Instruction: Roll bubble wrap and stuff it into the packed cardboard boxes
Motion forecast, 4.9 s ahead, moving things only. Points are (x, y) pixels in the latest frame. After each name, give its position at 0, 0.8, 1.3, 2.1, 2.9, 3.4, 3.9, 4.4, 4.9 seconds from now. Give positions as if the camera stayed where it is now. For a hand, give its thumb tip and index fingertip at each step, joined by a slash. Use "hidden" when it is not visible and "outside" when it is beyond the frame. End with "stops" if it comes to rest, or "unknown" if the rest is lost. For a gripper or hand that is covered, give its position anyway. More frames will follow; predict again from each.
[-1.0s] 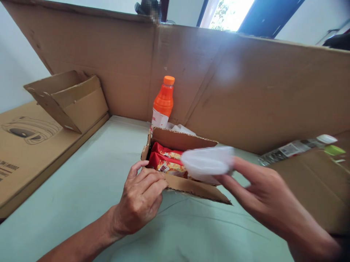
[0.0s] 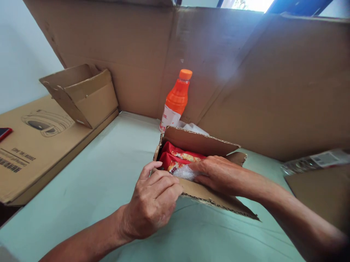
small cardboard box with red snack packets: (198, 169) (195, 169) (194, 168) (180, 156) (208, 174) (166, 182) (239, 176) (256, 178) (269, 177)
bubble wrap piece: (187, 173) (190, 175) (189, 174) (190, 173) (240, 212) (240, 212) (240, 212) (240, 212) hidden
left hand: (173, 189)/(184, 191) (173, 190)/(184, 191) (171, 190)/(184, 191) (172, 182)/(188, 181) (198, 206)/(189, 184) (173, 222)/(162, 206) (292, 232)/(257, 187) (306, 229)/(293, 198) outside
right hand: (197, 175)/(200, 181) (203, 179)/(204, 184) (203, 178)/(200, 183) (205, 179)/(202, 183) (276, 245)/(269, 234) outside/(276, 254) (311, 260)/outside outside/(332, 253) outside/(292, 251)

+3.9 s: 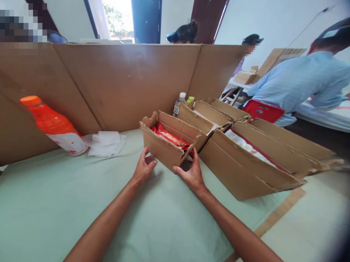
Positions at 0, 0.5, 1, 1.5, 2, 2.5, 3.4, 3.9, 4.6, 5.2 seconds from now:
small cardboard box with red snack packets: (171, 141) (185, 134) (181, 130) stops
small cardboard box with red and white snack packets: outside outside outside outside outside outside (24, 225) (43, 199) (46, 200) (46, 197)
bubble wrap piece: (108, 141) (108, 141) (108, 141) (108, 141) (108, 141) (108, 141) (108, 141) (108, 141) (108, 141) (101, 131)
left hand: (159, 160)/(149, 146) (175, 151)/(170, 139) (175, 194)/(178, 179) unknown
right hand: (174, 166)/(193, 147) (185, 164)/(190, 153) (181, 168)/(178, 167) (127, 198)/(122, 187) (88, 214)/(80, 209) (91, 194)/(90, 187) (96, 192)/(90, 190) (103, 187)/(96, 177) (114, 154)/(109, 152) (112, 134)/(110, 126)

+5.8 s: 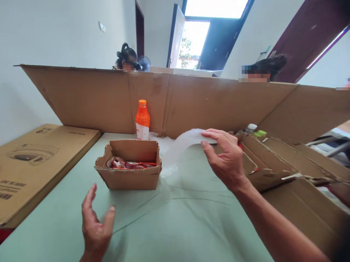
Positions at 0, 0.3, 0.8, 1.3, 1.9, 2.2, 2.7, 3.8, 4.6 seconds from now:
bubble wrap piece: (182, 146) (188, 170) (170, 205) (163, 204) (164, 218) (164, 217) (163, 230) (158, 231) (158, 257)
left hand: (116, 203)/(96, 186) (164, 220)/(161, 197) (154, 245)/(158, 237) (148, 235)/(151, 233) (148, 239)/(152, 226) (152, 249)/(155, 231) (148, 248)/(153, 232) (144, 247)/(140, 221) (148, 261)/(148, 225)
right hand: (203, 140)/(201, 135) (222, 157)/(218, 154) (178, 171)/(174, 169) (179, 249)/(173, 216) (180, 260)/(176, 244) (175, 253)/(166, 248) outside/(171, 255) (168, 250)/(161, 240) outside/(161, 249)

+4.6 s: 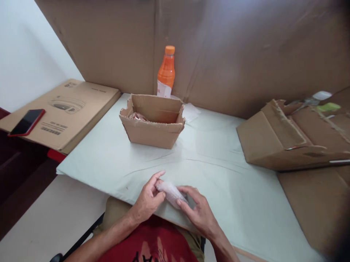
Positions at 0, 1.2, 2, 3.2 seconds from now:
small cardboard box with red and white snack packets: (153, 122) (153, 122) (200, 154) (335, 223)
bubble wrap piece: (172, 194) (159, 118) (199, 149) (199, 149)
left hand: (165, 193)/(165, 173) (128, 130)/(115, 109) (161, 151)/(162, 144) (266, 226)/(277, 199)
right hand: (177, 199)/(175, 189) (171, 110)/(170, 113) (210, 180)/(217, 178) (297, 240)/outside

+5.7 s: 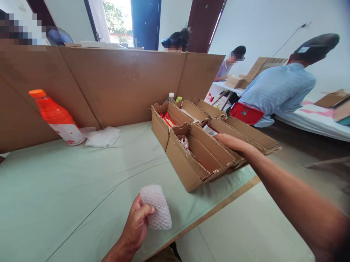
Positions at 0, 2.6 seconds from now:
bubble wrap piece: (156, 207) (127, 209)
left hand: (155, 208)/(154, 197) (126, 199)/(127, 192)
right hand: (211, 141)/(213, 145) (225, 114)/(225, 117)

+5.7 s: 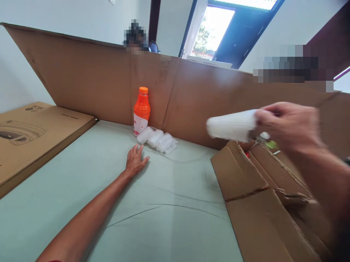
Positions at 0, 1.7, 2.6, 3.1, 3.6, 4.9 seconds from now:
white packing wrap roll: (232, 127) (165, 129) hidden hidden hidden hidden

